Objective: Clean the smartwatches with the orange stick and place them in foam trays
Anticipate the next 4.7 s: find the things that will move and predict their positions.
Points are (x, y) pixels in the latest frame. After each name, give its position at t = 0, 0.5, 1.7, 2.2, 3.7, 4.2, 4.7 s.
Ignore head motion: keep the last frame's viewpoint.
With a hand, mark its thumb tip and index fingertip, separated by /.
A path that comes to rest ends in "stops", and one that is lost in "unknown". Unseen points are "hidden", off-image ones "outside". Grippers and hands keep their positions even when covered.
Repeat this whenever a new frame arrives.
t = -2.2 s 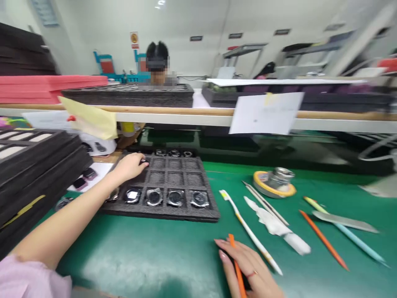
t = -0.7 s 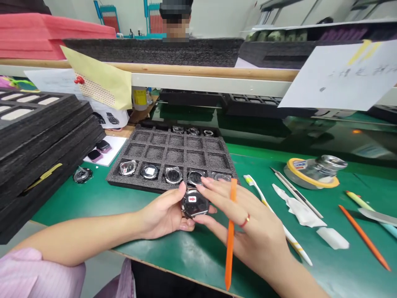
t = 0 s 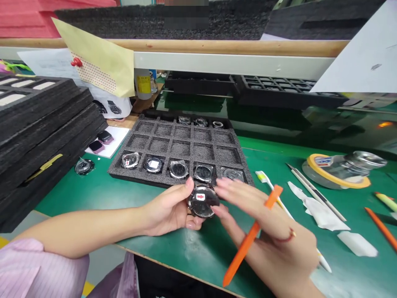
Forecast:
round black smartwatch: (203, 201) (205, 202) (208, 208) (209, 210) (202, 217) (207, 215) (202, 212)
long orange stick: (252, 235) (286, 254) (258, 226) (265, 204) (221, 234) (229, 241) (228, 237)
clear protective film: (204, 202) (215, 224) hidden (231, 175) hidden hidden hidden
left hand: (197, 177)/(207, 202) (199, 177)/(223, 196) (203, 181)/(224, 207) (204, 184)/(230, 204) (209, 194)/(212, 216) (210, 197)/(200, 207) (214, 201)/(193, 201)
right hand: (216, 208)/(209, 197) (234, 226)/(231, 223) (222, 194)/(225, 186) (238, 182)/(242, 168) (193, 228)/(197, 191) (192, 232)/(199, 193) (194, 227)/(198, 194)

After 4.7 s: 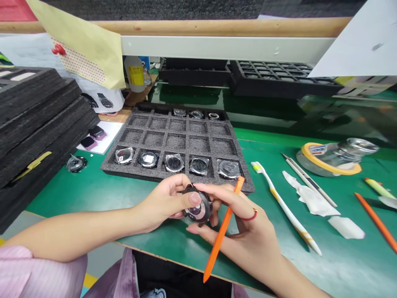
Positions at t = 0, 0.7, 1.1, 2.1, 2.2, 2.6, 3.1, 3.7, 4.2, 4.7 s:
round black smartwatch: (197, 205) (196, 205) (198, 214) (197, 215) (196, 214) (197, 214) (198, 214) (198, 213) (198, 216) (199, 217)
long orange stick: (223, 228) (360, 201) outside (263, 230) (269, 237) (265, 246) (264, 284) (255, 270) (297, 291) (265, 280)
left hand: (208, 193)/(188, 195) (214, 227)/(188, 200) (206, 223)/(197, 211) (209, 230)/(204, 214) (208, 229)/(203, 215) (208, 227)/(202, 214) (208, 225)/(201, 215) (208, 227)/(199, 214) (206, 225)/(206, 212) (206, 224)/(206, 215)
right hand: (189, 220)/(192, 187) (369, 170)/(302, 177) outside/(396, 151) (215, 214)/(214, 221) (220, 218)/(221, 227) (221, 220)/(224, 230) (224, 233)/(225, 242) (222, 235)/(221, 245) (241, 236)/(240, 236) (221, 235)/(220, 236)

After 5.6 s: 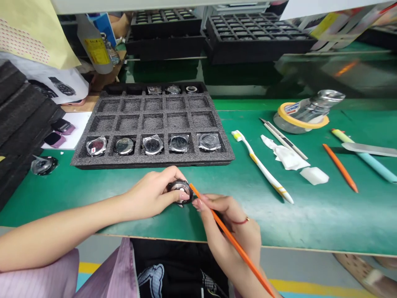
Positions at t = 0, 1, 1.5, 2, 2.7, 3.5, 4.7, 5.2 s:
round black smartwatch: (181, 192) (186, 204) (183, 199) (182, 196) (184, 193) stops
long orange stick: (234, 243) (277, 251) outside (375, 129) (248, 240) (245, 246) (240, 232) (234, 256)
left hand: (188, 195)/(186, 190) (185, 220)/(193, 188) (187, 205)/(187, 192) (189, 204)/(189, 195) (189, 197)/(193, 191) stops
right hand: (203, 211)/(204, 217) (235, 216)/(234, 215) (396, 89)/(361, 103) (303, 113)/(295, 125) (209, 204)/(210, 215) (206, 205)/(208, 213) (203, 203)/(204, 209) (205, 222)/(203, 231)

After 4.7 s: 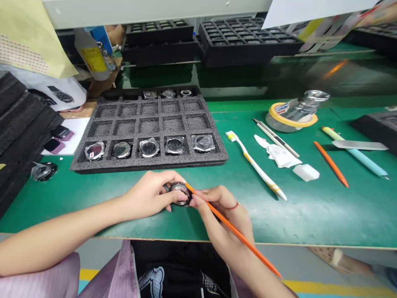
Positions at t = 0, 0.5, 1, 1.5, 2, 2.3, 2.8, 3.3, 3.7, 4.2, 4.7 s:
long orange stick: (233, 229) (229, 254) outside (308, 184) (238, 203) (242, 221) (246, 216) (243, 244) (268, 232) (242, 220) (235, 239)
left hand: (188, 197)/(187, 192) (186, 199)/(182, 193) (180, 191)/(186, 186) (184, 197)/(189, 186) (185, 195)/(186, 186) (186, 197)/(187, 192) stops
right hand: (198, 203)/(199, 209) (201, 221)/(199, 230) (346, 90)/(328, 95) (251, 158)/(251, 158) (193, 188)/(196, 196) (199, 196)/(201, 204) (198, 195)/(202, 203) (198, 209)/(199, 219) (210, 200)/(212, 206) (194, 195)/(197, 202) (201, 208)/(203, 214)

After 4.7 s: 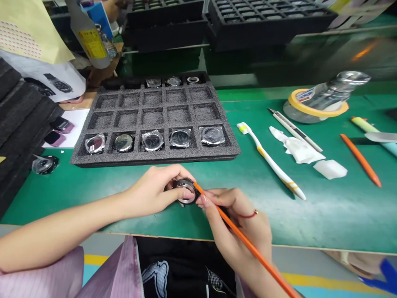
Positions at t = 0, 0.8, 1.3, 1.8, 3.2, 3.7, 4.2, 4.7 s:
long orange stick: (247, 243) (273, 263) (265, 241) (247, 259) outside outside (242, 239) (244, 234)
left hand: (193, 194)/(195, 186) (189, 190)/(200, 174) (193, 198)/(193, 189) (193, 195)/(193, 190) (188, 188)/(194, 178) (186, 193)/(190, 177) (191, 193)/(192, 186) (191, 192)/(192, 186)
right hand: (208, 206)/(211, 214) (220, 214)/(220, 219) (212, 206)/(215, 212) (214, 215)/(217, 225) outside/(375, 84) (328, 115)/(308, 125) (203, 199)/(204, 206) (201, 196)/(202, 204)

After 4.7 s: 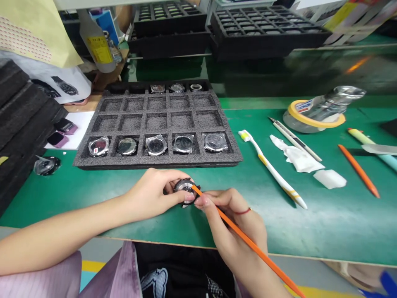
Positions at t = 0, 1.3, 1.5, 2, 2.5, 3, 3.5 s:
long orange stick: (248, 241) (253, 243) (244, 232) (371, 184) (218, 232) (210, 221) (270, 211)
small folded white wipe: (329, 179) (329, 179) (329, 179) (326, 176) (190, 192) (191, 188) (244, 176)
right hand: (204, 202)/(206, 210) (206, 197)/(208, 209) (204, 198)/(205, 208) (327, 169)/(331, 161) (201, 193)/(199, 200) (198, 191)/(194, 198) (240, 178)/(244, 174)

